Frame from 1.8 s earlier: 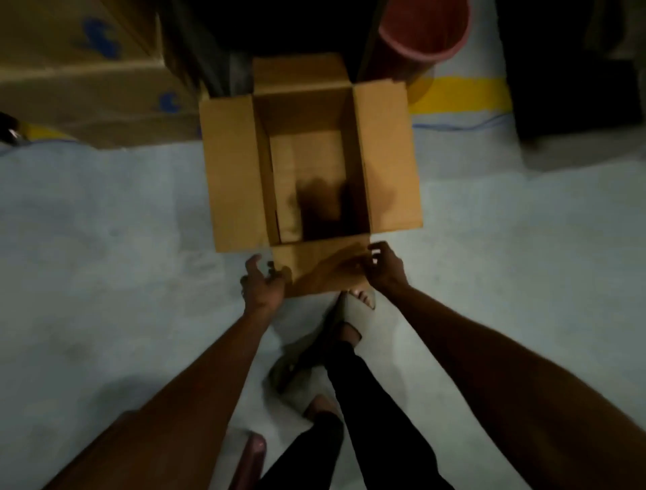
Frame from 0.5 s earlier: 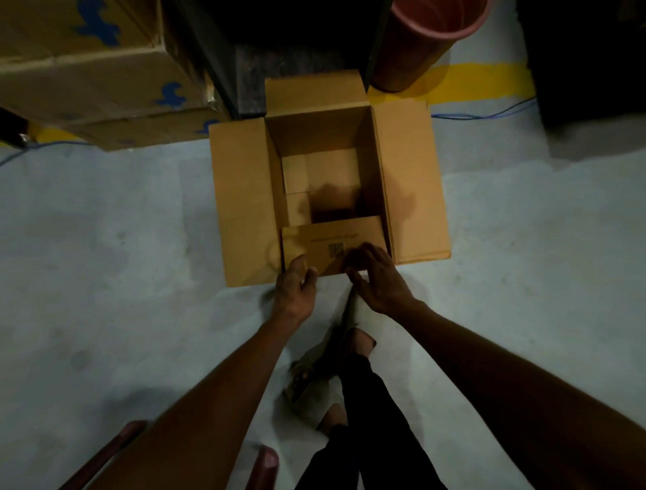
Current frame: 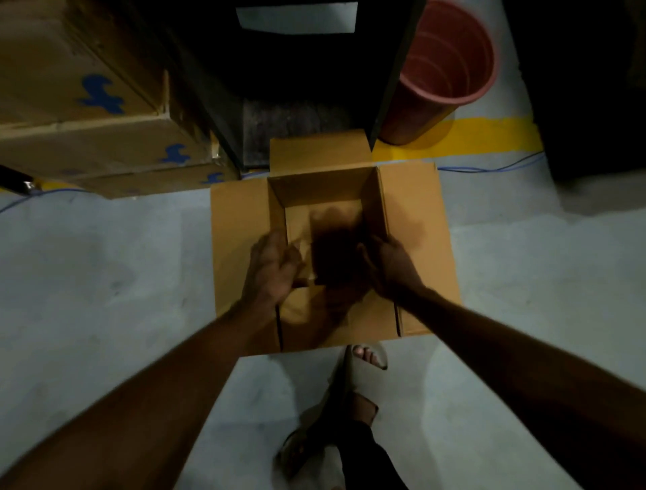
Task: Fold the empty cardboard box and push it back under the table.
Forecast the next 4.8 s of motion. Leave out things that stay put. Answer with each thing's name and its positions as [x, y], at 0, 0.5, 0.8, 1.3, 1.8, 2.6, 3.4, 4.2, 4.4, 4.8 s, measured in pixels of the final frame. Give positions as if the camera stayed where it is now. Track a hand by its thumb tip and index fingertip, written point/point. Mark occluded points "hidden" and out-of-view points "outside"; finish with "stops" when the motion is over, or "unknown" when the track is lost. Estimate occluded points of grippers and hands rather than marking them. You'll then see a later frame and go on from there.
brown cardboard box: [333, 248] [333, 250] [332, 249] [333, 257] [335, 258] [358, 253] [327, 255] [308, 142] [304, 146] [308, 139]
left hand: [297, 245]/[288, 232] [290, 179]/[272, 159] [269, 181]/[261, 160] [262, 250]/[270, 213] [250, 264]/[214, 245] [321, 292]/[311, 265] [313, 311]/[300, 266] [285, 198]/[266, 151] [312, 230]/[285, 167] [295, 234]/[302, 174]
right hand: [362, 247]/[360, 241] [346, 179]/[368, 152] [361, 182]/[373, 148] [378, 242]/[373, 198] [397, 248]/[400, 211] [428, 280]/[451, 254] [348, 316]/[363, 272] [328, 211]/[348, 152] [323, 240]/[344, 163] [341, 217]/[330, 181]

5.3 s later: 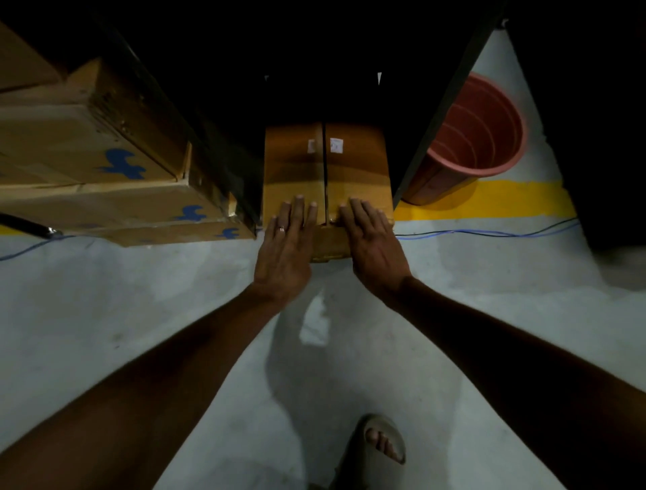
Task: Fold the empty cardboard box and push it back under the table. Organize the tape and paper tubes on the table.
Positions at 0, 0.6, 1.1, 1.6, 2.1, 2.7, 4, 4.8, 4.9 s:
brown cardboard box: [326, 177] [321, 169] [321, 170] [300, 177] stops
left hand: [306, 264]/[311, 206] [306, 256]/[301, 202] [308, 244]/[299, 188] [220, 248]/[235, 212] unknown
right hand: [363, 251]/[351, 210] [348, 264]/[346, 197] [346, 254]/[344, 189] [310, 230]/[312, 188] unknown

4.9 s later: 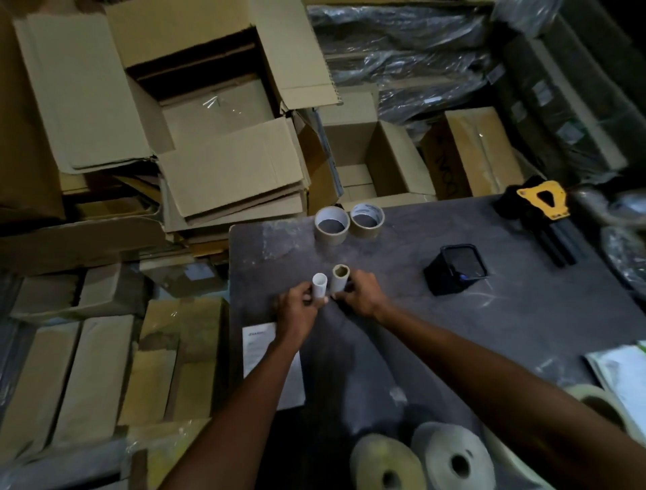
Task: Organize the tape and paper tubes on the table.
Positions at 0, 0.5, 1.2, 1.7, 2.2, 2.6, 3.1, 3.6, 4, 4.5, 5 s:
white paper tube: [319, 286] [370, 378] [380, 386] stops
paper tube with brown rim: [340, 278] [402, 358] [406, 366] stops
nearly empty tape roll: [331, 224] [331, 224] [331, 224] [331, 223] [347, 265] [367, 331] stops
thin brown tape roll: [366, 220] [366, 220] [366, 220] [366, 218] [380, 256] [404, 320] [406, 333] stops
yellow label roll: [388, 468] [388, 468] [388, 468] [388, 468] [388, 468] [388, 468] [388, 468] [388, 468] [385, 474] outside [326, 413]
white label roll: [453, 460] [453, 460] [453, 460] [453, 460] [453, 460] [453, 460] [453, 460] [453, 460] [453, 464] [468, 488] [443, 403]
left hand: [328, 299]/[319, 298] [382, 392]/[370, 380] [333, 332]/[325, 293] [348, 239]/[310, 205] [370, 281]/[333, 258] [371, 327]/[358, 308] [339, 339]/[338, 334] [377, 462]/[366, 449] outside/[364, 462] outside [382, 471]/[309, 408]
right hand: [336, 294]/[342, 289] [403, 377]/[407, 370] [405, 299]/[400, 287] [360, 230]/[388, 198] [373, 270]/[389, 246] [405, 346]/[410, 302] [430, 369]/[434, 317] [463, 456]/[454, 426] outside/[484, 463] outside/[496, 484] outside/[476, 375]

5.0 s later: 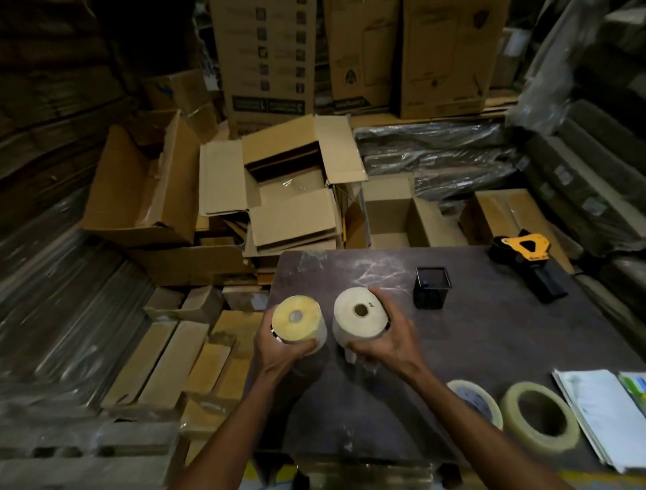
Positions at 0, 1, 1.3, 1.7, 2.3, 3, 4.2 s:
yellow label roll: [298, 322] [297, 258] stops
white label roll: [359, 315] [332, 255] stops
left hand: [317, 344]/[287, 309] [304, 261]/[289, 243] [305, 256]/[289, 242] [304, 256]/[290, 242] [296, 268]/[284, 249] [362, 272]/[370, 268] [505, 455]/[459, 390]
right hand: [349, 346]/[370, 289] [320, 260]/[336, 236] [316, 259]/[332, 238] [317, 260]/[333, 235] [329, 260]/[342, 240] [406, 291]/[405, 284] [530, 443]/[548, 390]

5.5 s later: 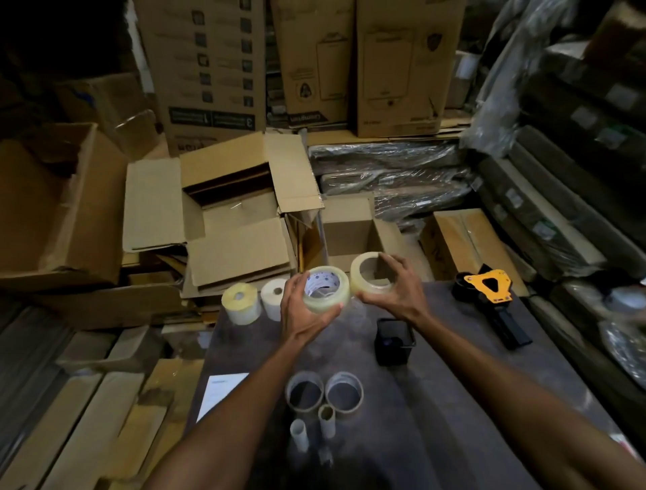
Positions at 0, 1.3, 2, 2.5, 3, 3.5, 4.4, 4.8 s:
clear tape roll with brown core: [373, 275] [366, 293] stops
left hand: [340, 304]/[309, 272] [346, 301]/[319, 283] [335, 320]/[321, 300] [365, 353]/[370, 345] [452, 483]/[464, 481] outside outside/[528, 450] outside/[528, 449]
right hand: [360, 297]/[381, 255] [362, 306]/[367, 276] [378, 292]/[384, 276] [446, 313]/[439, 319] [526, 450]/[520, 441] outside/[611, 487] outside/[587, 455] outside/[588, 458]

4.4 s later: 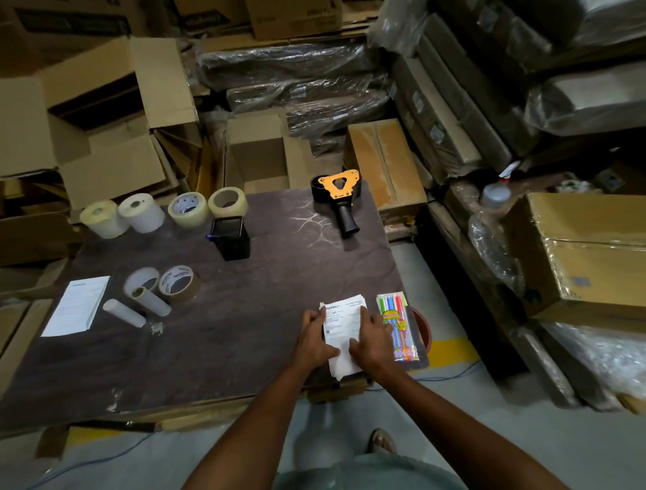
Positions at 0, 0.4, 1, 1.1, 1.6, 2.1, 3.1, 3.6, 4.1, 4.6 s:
stack of printed paper slips: [344, 335] [347, 334] [328, 321] [321, 318] [315, 309] [313, 305] [309, 310] [306, 291] [312, 302] [288, 314]
left hand: [338, 354]/[320, 309] [340, 354]/[320, 309] [315, 311]/[317, 306] [311, 308]/[304, 296] [296, 305]/[293, 285] [292, 300]/[289, 289] [305, 306]/[288, 284] [290, 300]/[299, 286] [296, 318]/[301, 304] [269, 330]/[257, 298]
right hand: [350, 340]/[364, 308] [355, 332]/[360, 309] [337, 315]/[344, 289] [332, 311]/[342, 286] [341, 299]/[335, 289] [333, 296]/[357, 266] [319, 311]/[326, 284] [327, 303]/[319, 296] [328, 318]/[324, 312] [306, 324]/[299, 300]

